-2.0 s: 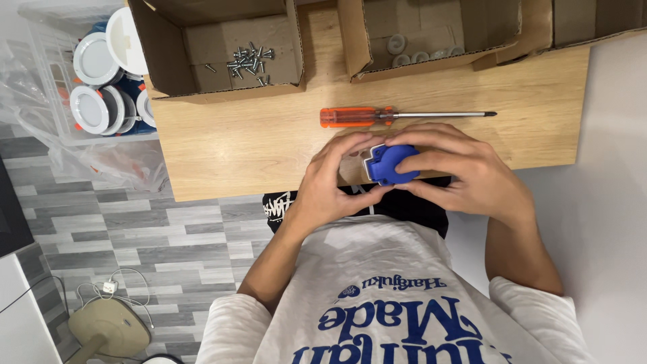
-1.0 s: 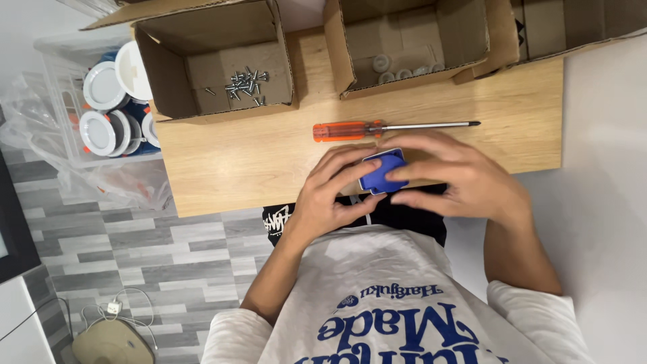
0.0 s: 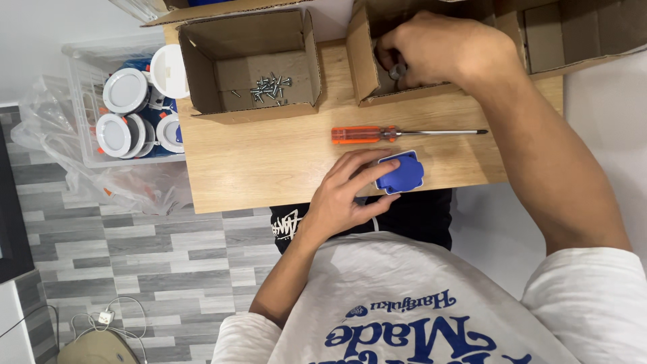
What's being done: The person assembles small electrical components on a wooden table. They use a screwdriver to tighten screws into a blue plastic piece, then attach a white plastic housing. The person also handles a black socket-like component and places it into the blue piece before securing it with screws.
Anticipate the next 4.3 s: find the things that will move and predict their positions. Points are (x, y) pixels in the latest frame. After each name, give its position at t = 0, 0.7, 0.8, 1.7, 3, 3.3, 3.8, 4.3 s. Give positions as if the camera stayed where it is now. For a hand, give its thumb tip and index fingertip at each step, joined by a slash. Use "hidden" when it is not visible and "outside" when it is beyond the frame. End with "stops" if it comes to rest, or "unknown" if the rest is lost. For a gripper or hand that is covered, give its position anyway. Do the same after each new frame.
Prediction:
blue-lidded socket with white housing: (399, 173) (327, 165) (314, 162) (339, 171) (365, 187) (369, 188) (372, 193) (370, 194)
small white plastic cap: (398, 71) (436, 70) (446, 80) (411, 159) (393, 177) (393, 181) stops
left hand: (400, 199)/(398, 168) (336, 190)/(317, 163) (331, 184)/(300, 163) (356, 191)/(338, 156) (390, 206)/(367, 166) (392, 205)/(372, 170) (390, 205)/(375, 178) (387, 205)/(373, 180)
right hand: (409, 87)/(395, 79) (433, 83)/(443, 68) (439, 97)/(457, 79) (411, 173)/(408, 159) (395, 188)/(392, 175) (397, 189)/(392, 181) (398, 191)/(396, 178) (407, 201)/(396, 181)

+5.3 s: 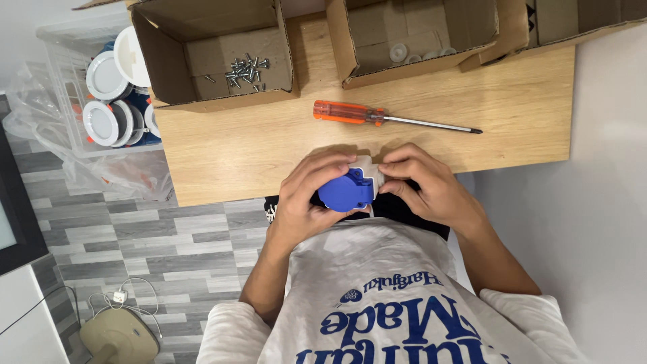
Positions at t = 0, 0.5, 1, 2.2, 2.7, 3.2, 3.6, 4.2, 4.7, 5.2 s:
blue-lidded socket with white housing: (349, 188) (354, 192) (356, 202) (320, 177) (331, 173) (356, 169) (354, 160) (348, 160) (347, 166) (347, 166)
orange-handled screwdriver: (384, 117) (384, 117) (384, 117) (383, 119) (468, 162) (440, 78) (305, 50) (345, 61) (364, 95) (391, 114)
small silver screw: hidden hidden hidden hidden hidden hidden (234, 48) (229, 72) (232, 104) (259, 68)
left hand: (373, 204)/(354, 170) (371, 204)/(362, 179) (363, 217)/(364, 197) (347, 191)/(327, 158) (358, 198)/(339, 157) (370, 188)/(363, 152) (366, 179)/(364, 149) (360, 191)/(344, 146) (269, 138)/(242, 117) (266, 63)/(264, 48)
right hand: (384, 189)/(380, 171) (384, 184)/(379, 180) (386, 199)/(387, 183) (357, 132)/(356, 112) (484, 143)/(484, 93) (488, 87)/(482, 70) (336, 71)/(375, 51) (395, 81)/(470, 54) (418, 126)/(508, 131) (464, 154)/(568, 165)

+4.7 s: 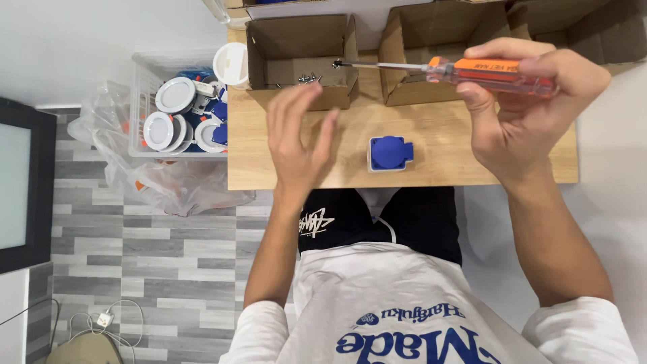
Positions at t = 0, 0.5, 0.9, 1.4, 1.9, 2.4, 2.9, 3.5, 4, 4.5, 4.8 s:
orange-handled screwdriver: (427, 68) (452, 73) (471, 58) (481, 54) (507, 64) (508, 104) (459, 101) (440, 106) stops
small silver screw: (335, 65) (344, 58) (338, 47) (345, 46) (374, 86) (407, 131) (413, 134) (410, 138) stops
left hand: (336, 115)/(322, 94) (342, 64)/(344, 51) (338, 56)/(345, 43) (339, 55)/(351, 37) (354, 75)/(370, 60) (406, 150)/(407, 108) (412, 191)/(406, 141) (413, 185)/(404, 144) stops
right hand: (468, 82)/(534, 72) (505, 85)/(576, 80) (524, 68)/(602, 64) (538, 73)/(615, 57) (573, 82)/(636, 49) (581, 86)/(567, 59) (477, 97)/(520, 25) (427, 98)/(460, 26) (387, 113)/(455, 40) (448, 106)/(448, 67) (406, 91)/(455, 51)

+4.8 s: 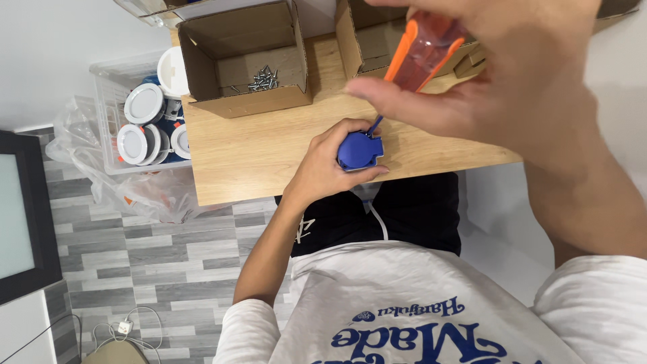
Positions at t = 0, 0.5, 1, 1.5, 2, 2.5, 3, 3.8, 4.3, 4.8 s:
orange-handled screwdriver: (389, 102) (383, 108) (382, 106) (383, 106) (384, 119) (382, 108) (387, 116) (381, 116) (386, 106) (387, 108)
left hand: (388, 178)/(374, 135) (388, 178)/(373, 135) (388, 178)/(373, 136) (387, 178)/(371, 142) (388, 178)/(373, 137) (388, 178)/(371, 138) (389, 178)/(374, 136) (388, 177)/(376, 137) (389, 177)/(374, 136) (387, 177)/(363, 144)
right hand: (351, 86)/(399, 31) (384, 95)/(362, 24) (376, 110)/(380, 32) (344, 120)/(374, 38) (384, 130)/(372, 74) (330, 103)/(358, 30) (407, 116)/(378, 61) (361, 131)/(366, 33) (381, 110)/(379, 32) (331, 107)/(366, 50)

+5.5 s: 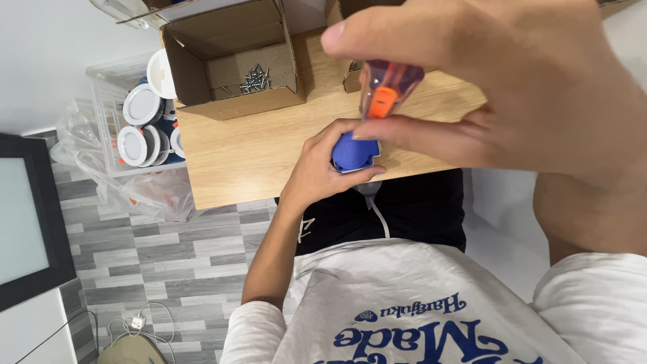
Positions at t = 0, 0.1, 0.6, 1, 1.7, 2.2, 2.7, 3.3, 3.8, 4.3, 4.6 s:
orange-handled screwdriver: (370, 115) (366, 111) (361, 116) (365, 120) (411, 111) (340, 36) (296, 47) (348, 39) (454, 110) (461, 139) (466, 138)
small silver screw: hidden hidden hidden hidden hidden hidden (242, 50) (249, 45) (303, 108) (314, 139) (311, 142)
left hand: (385, 177)/(367, 134) (385, 176)/(366, 142) (385, 177)/(366, 135) (386, 177)/(368, 133) (384, 176)/(370, 136) (384, 175)/(367, 135) (382, 162)/(362, 126) (386, 190)/(360, 127) (312, 146)/(283, 126) (326, 145)/(319, 136) (317, 151)/(313, 147)
right hand: (349, 116)/(343, 41) (341, 113)/(341, 47) (357, 121)/(317, 56) (358, 119)/(347, 74) (489, 180)/(466, 64) (399, 58)/(411, 12) (328, 66)/(350, 61) (407, 51)/(452, 22) (542, 131)/(592, 103) (539, 161)/(588, 138) (547, 157)/(592, 133)

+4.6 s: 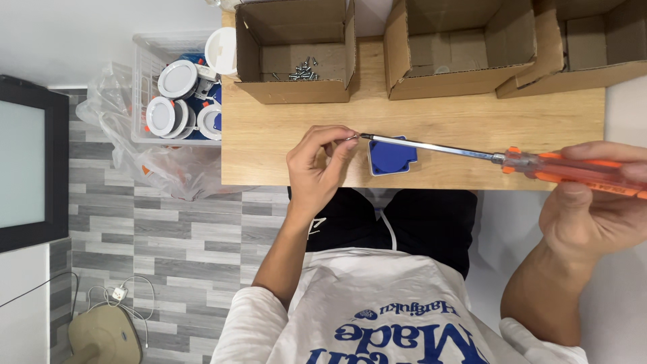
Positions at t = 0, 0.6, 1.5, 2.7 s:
blue-lidded socket with white housing: (391, 156) (391, 156) (391, 156) (405, 145)
orange-handled screwdriver: (500, 159) (494, 160) (392, 219) (314, 149)
small silver screw: (353, 136) (346, 147) (353, 234) (368, 156)
left hand: (356, 146)/(354, 141) (350, 157)/(349, 148) (384, 241)/(374, 185) (318, 166)/(177, 82)
right hand: (578, 188)/(625, 173) (567, 184)/(612, 169) (408, 225)/(421, 199) (401, 174)/(412, 127)

